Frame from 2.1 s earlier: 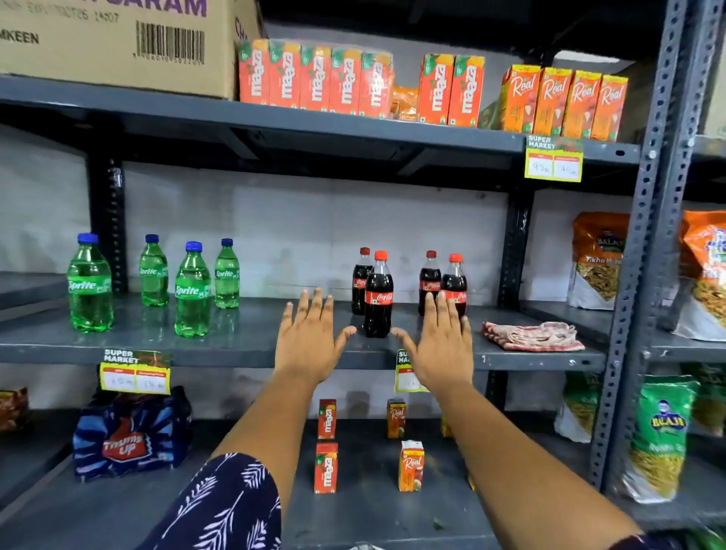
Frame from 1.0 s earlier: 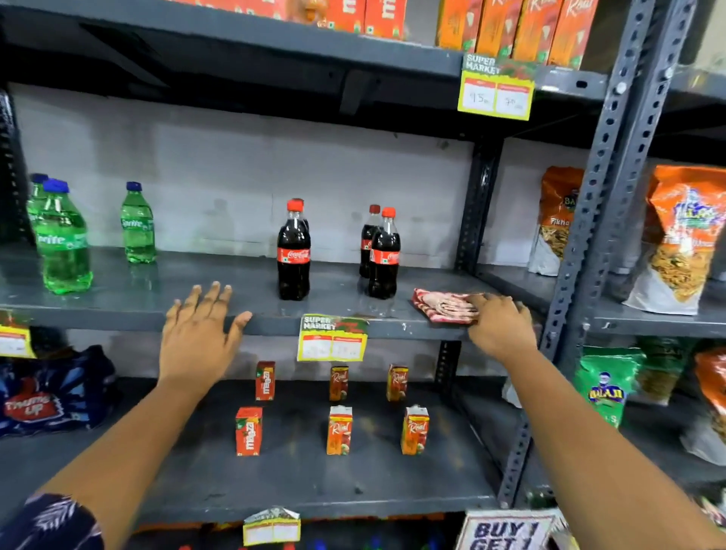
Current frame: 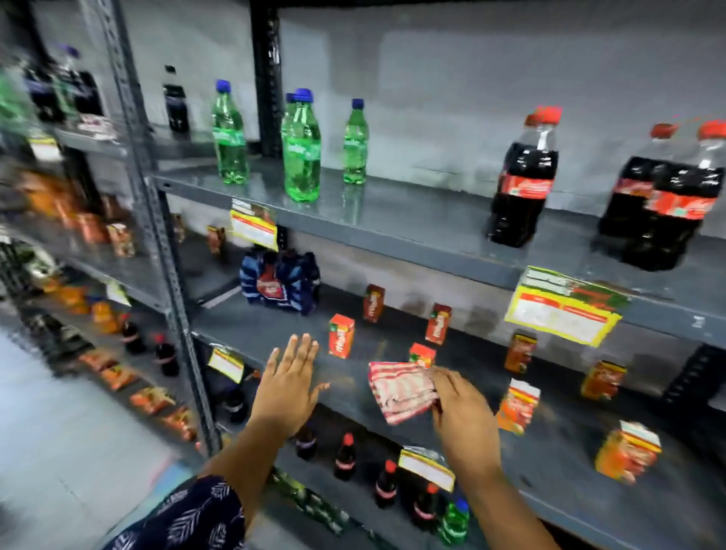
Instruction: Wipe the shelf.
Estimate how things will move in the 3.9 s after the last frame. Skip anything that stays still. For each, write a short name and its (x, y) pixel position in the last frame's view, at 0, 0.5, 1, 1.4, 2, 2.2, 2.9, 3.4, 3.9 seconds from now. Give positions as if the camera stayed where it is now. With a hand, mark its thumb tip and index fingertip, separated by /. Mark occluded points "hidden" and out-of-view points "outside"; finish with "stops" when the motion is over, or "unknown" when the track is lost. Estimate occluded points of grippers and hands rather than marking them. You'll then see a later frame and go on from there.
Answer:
red and white checked rag: (402, 390) (250, 312) (259, 310) (233, 342) (258, 370) (302, 351) (315, 376) (326, 377) (352, 375)
left hand: (327, 378)/(309, 350) (232, 325)/(234, 308) (237, 329)/(241, 308) (236, 330)/(242, 314) (250, 338)/(255, 319) (267, 350)/(273, 330) (271, 359)/(276, 338) (271, 359)/(277, 338) (315, 370)/(314, 349)
right hand: (439, 428)/(429, 383) (280, 345)/(271, 312) (255, 326)/(257, 309) (239, 362)/(233, 347) (267, 396)/(268, 373) (311, 375)/(310, 352) (322, 404)/(319, 381) (338, 405)/(332, 377) (364, 397)/(364, 372)

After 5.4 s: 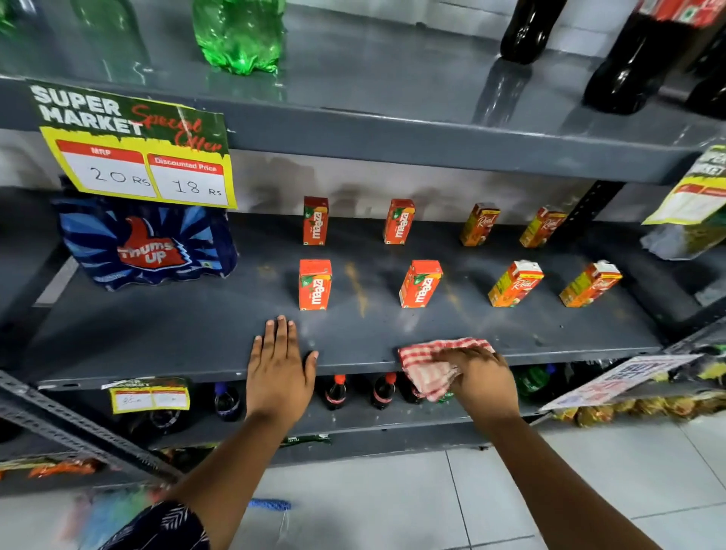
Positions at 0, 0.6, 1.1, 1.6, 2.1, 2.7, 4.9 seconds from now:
red and white checked rag: (437, 364) (476, 355) (497, 338) (536, 327) (555, 327) (597, 335) (566, 256)
left hand: (311, 351)/(285, 324) (426, 361)/(406, 327) (443, 347)/(417, 323) (447, 346)/(422, 320) (452, 346)/(420, 321) (508, 340)/(479, 311) (495, 325)/(461, 306)
right hand: (461, 386)/(440, 359) (494, 370)/(468, 344) (509, 350)/(489, 324) (550, 346)/(528, 321) (584, 335)/(553, 311) (617, 348)/(587, 324) (551, 242)/(548, 242)

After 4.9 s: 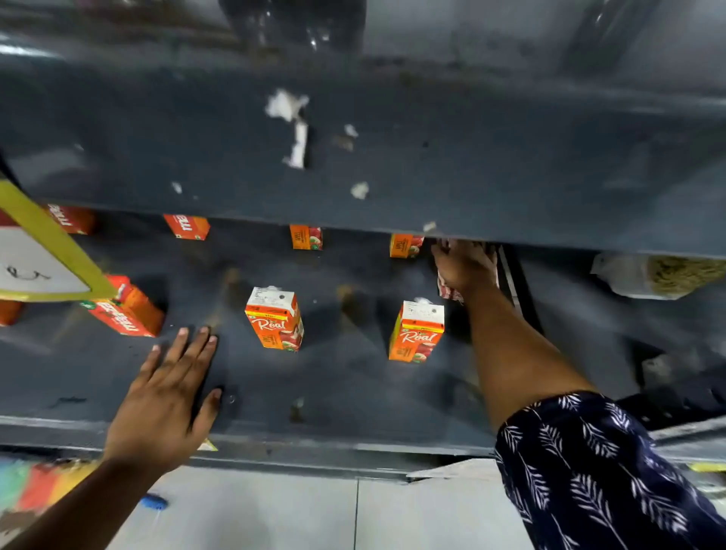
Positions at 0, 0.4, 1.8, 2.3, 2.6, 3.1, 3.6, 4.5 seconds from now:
red and white checked rag: (459, 272) (469, 327) (340, 310) (342, 306) (344, 304) (346, 301) (322, 412) (167, 347)
left hand: (221, 381)/(212, 339) (218, 386)/(209, 338) (197, 389)/(210, 331) (210, 385)/(213, 331) (210, 386)/(212, 331) (205, 386)/(222, 338) (198, 394)/(225, 344) (54, 366)/(53, 307)
right hand: (434, 251)/(444, 250) (451, 307)/(446, 284) (342, 261)/(349, 247) unknown

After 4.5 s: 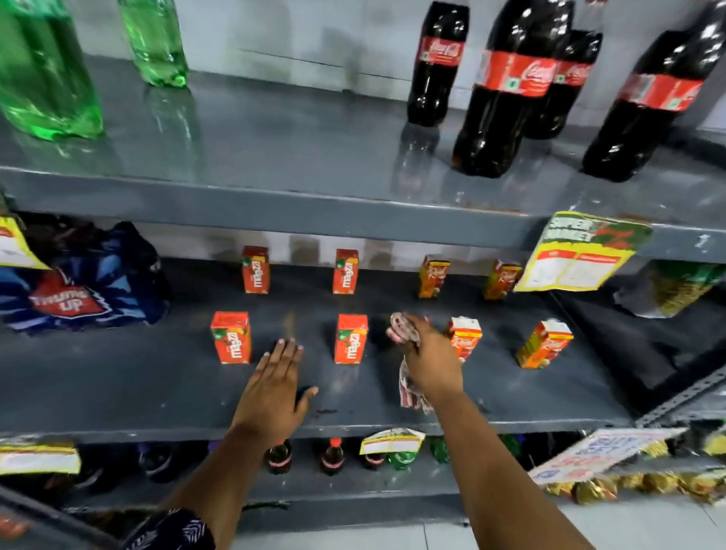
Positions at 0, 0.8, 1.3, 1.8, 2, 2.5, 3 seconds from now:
red and white checked rag: (408, 361) (383, 311) (392, 406) (385, 490) (322, 429) (283, 288) (285, 304)
left hand: (315, 385)/(298, 343) (311, 384)/(296, 345) (310, 384)/(295, 348) (258, 423)/(248, 401) (202, 391)/(191, 368) (182, 366)/(164, 337) (185, 366)/(167, 337)
right hand: (410, 344)/(403, 313) (374, 300)/(378, 280) (390, 395)/(390, 369) (384, 457)/(376, 427) (323, 401)/(314, 368) (288, 276)/(282, 274) (283, 291)/(295, 272)

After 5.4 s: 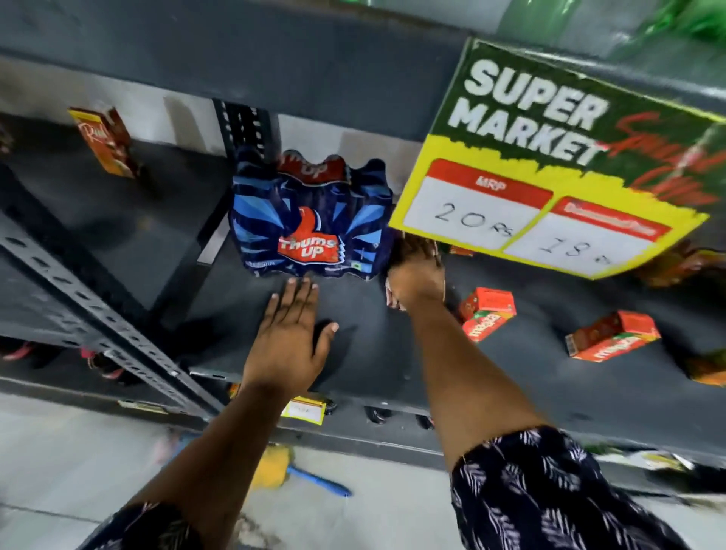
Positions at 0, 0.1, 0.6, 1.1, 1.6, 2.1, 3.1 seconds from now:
red and white checked rag: (403, 272) (406, 288) (395, 401) (341, 359) (369, 353) (593, 463) outside
left hand: (330, 322)/(311, 283) (331, 323)/(311, 284) (336, 332)/(315, 291) (314, 316)/(288, 281) (342, 329)/(322, 285) (501, 418)/(467, 349) unknown
right hand: (404, 262)/(408, 246) (400, 283)/(398, 253) (401, 425)/(373, 393) (375, 362)/(353, 339) (319, 391)/(315, 350) (614, 489)/(571, 455) outside

